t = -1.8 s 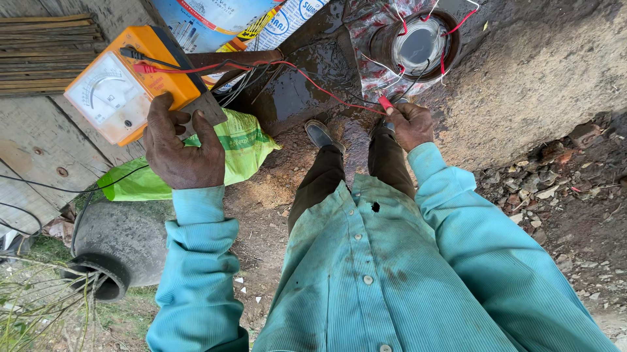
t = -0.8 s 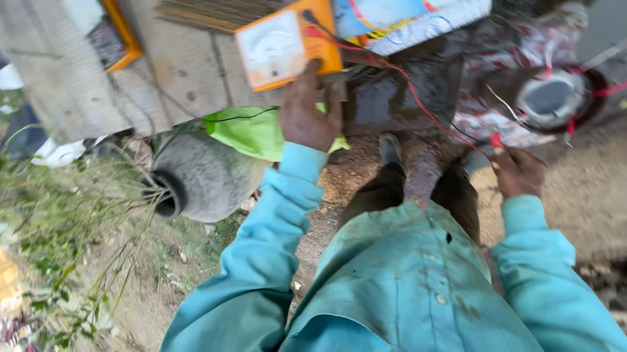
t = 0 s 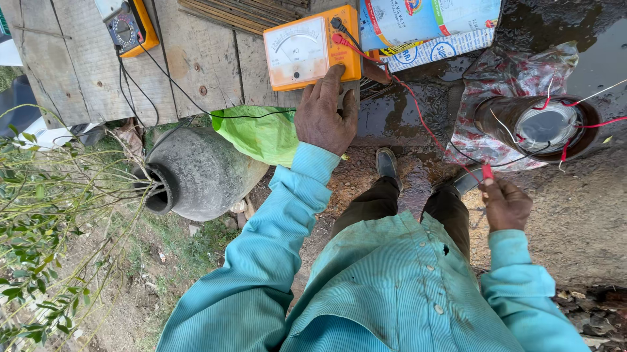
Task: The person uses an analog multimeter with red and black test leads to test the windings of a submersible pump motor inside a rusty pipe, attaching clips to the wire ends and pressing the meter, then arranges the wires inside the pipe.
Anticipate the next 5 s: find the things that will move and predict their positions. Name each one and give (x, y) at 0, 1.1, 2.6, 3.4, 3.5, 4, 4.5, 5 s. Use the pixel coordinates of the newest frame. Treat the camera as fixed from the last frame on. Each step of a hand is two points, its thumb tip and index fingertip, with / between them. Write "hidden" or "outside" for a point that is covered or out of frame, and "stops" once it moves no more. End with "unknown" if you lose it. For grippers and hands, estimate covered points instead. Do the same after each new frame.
red test lead with alligator clip: (487, 172) (490, 263) (478, 298) (476, 297) (474, 296) (471, 294) (468, 293) (464, 290)
white winding wire with red sleeve: (565, 154) (565, 154) (537, 156) (540, 151) (542, 150) (538, 146) (540, 141) (530, 136)
left hand: (350, 94)/(339, 65) (510, 190)/(512, 183) (505, 148)/(499, 140) (515, 142)/(510, 134) (518, 141)/(512, 132) (518, 141)/(517, 134) (528, 135)/(528, 134) (518, 135)/(521, 133)
right hand: (486, 173)/(484, 172) (483, 265)/(473, 266) (471, 300)/(464, 299) (469, 297)/(461, 298) (467, 297)/(460, 297) (464, 295)/(456, 296) (459, 294)/(453, 294) (456, 290)/(449, 290)

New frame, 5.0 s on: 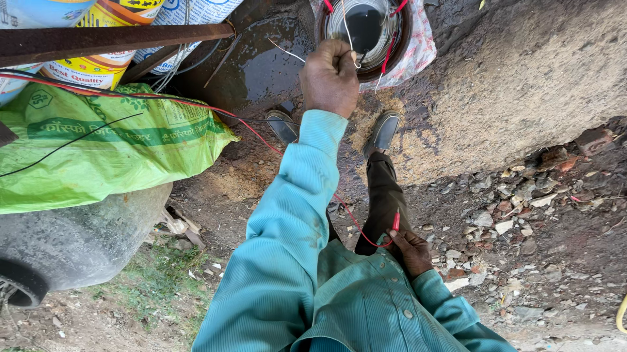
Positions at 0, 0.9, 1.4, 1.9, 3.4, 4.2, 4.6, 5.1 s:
red test lead with alligator clip: (396, 221) (390, 218) (392, 216) (403, 206) (404, 108) (410, 98) (412, 93) (411, 86)
white winding wire with red sleeve: (350, 41) (346, 35) (335, 52) (323, 44) (342, 42) stops
left hand: (355, 41)/(357, 37) (353, 42)/(345, 35) (335, 59)/(337, 55) (337, 40)/(334, 38) (190, 165)/(172, 155) (61, 155)/outside (21, 110)/outside (6, 71)/outside
right hand: (388, 226)/(383, 227) (381, 220)/(376, 223) (384, 219)/(379, 220) (395, 212)/(391, 216) (407, 125)/(409, 115) (415, 114)/(417, 107) (417, 110)/(420, 102) (416, 101)/(418, 93)

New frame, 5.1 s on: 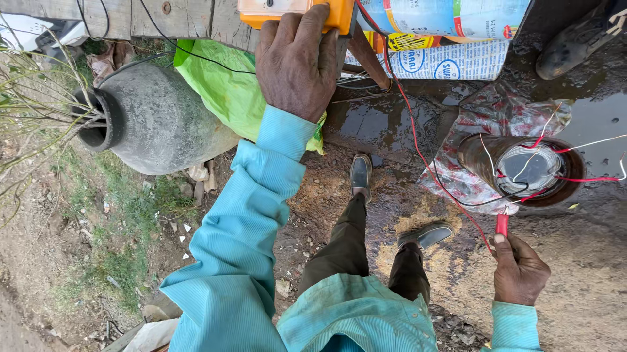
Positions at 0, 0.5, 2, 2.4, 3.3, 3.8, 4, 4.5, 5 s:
red test lead with alligator clip: (502, 225) (499, 225) (494, 224) (487, 236) (399, 252) (388, 256) (388, 255) (392, 253) (399, 249)
white winding wire with red sleeve: (512, 203) (512, 203) (512, 203) (512, 203) (512, 203) (530, 220) (563, 224) (567, 229) (557, 229)
left hand: (333, 34)/(322, 8) (338, 33)/(325, 9) (336, 34)/(318, 11) (303, 54)/(287, 18) (382, 278)/(389, 273) (372, 279)/(377, 274) (374, 278)/(378, 274) (377, 276)/(382, 271) (384, 272)/(388, 267)
right hand: (499, 238)/(502, 234) (497, 237)/(502, 232) (491, 239)/(498, 232) (481, 253)/(482, 247) (492, 238)/(506, 232) (509, 215)/(519, 216) (539, 216)/(538, 215) (553, 225)/(546, 226) (548, 232)/(544, 234)

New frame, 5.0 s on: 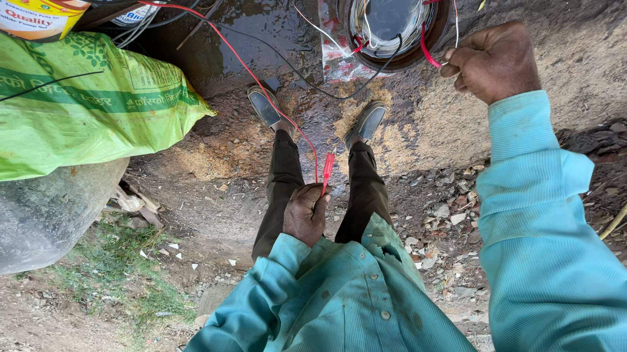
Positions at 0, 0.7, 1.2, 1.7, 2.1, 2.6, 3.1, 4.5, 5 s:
red test lead with alligator clip: (328, 164) (318, 155) (282, 143) (155, 160) (197, 134) outside hidden hidden hidden
white winding wire with red sleeve: (456, 47) (478, 38) (450, 39) (461, 16) (449, 37) (419, 56) stops
white winding wire with red sleeve: (366, 20) (366, 20) (366, 20) (366, 20) (366, 20) (366, 20) (366, 20) (339, 35) (307, 33)
white winding wire with red sleeve: (321, 31) (321, 31) (321, 31) (321, 31) (321, 31) (321, 31) (321, 31) (303, 43) (279, 39)
left hand: (327, 196)/(328, 188) (321, 188)/(322, 179) (299, 176)/(299, 167) (213, 178)/(212, 167) (231, 168)/(228, 157) outside (79, 125)/(61, 107) (330, 82)/(329, 55) (309, 82)/(306, 61)
right hand: (453, 52)/(451, 56) (474, 23)/(473, 21) (429, 38)/(431, 32) (432, 4)/outside (420, 49)/(429, 24) (399, 175)/(396, 162) (406, 189)/(407, 181) (422, 195)/(431, 184) (415, 200)/(424, 190)

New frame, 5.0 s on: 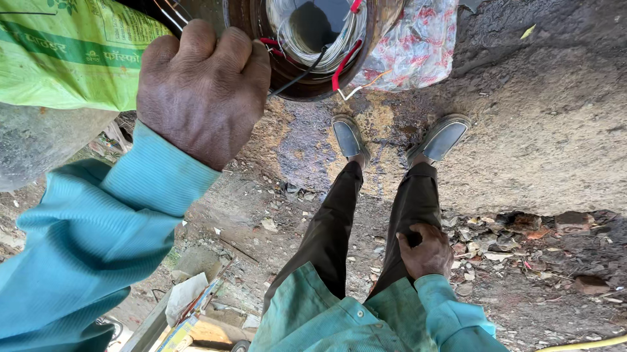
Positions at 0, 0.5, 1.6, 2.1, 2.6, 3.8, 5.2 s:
white winding wire with red sleeve: (178, 14) (198, 8) hidden hidden hidden hidden hidden
left hand: (246, 79)/(246, 52) (244, 60)/(245, 35) (247, 60)/(230, 52) (263, 50)/(248, 47) (272, 53)/(259, 53) unknown

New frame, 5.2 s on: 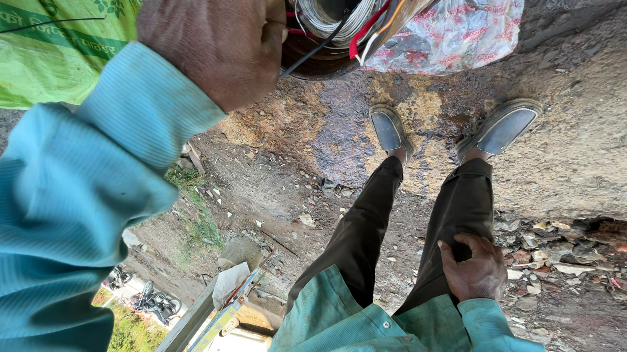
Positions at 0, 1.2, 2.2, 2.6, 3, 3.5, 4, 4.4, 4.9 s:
white winding wire with red sleeve: hidden (219, 27) (221, 26) (220, 27) (223, 27) (239, 34) (255, 20) outside outside
left hand: (264, 21)/(267, 19) (240, 36)/(245, 34) (242, 34)/(247, 40) (243, 37)/(244, 47) (248, 40)/(245, 41) (269, 39)/(256, 38) (235, 32)/(217, 32) (130, 24)/outside (244, 123)/(260, 67)
right hand: (442, 248)/(459, 240) (373, 154)/(374, 142) (370, 155)/(373, 145) (370, 155)/(373, 144) (370, 154)/(374, 143) (370, 151)/(373, 141) (374, 145)/(377, 134) stops

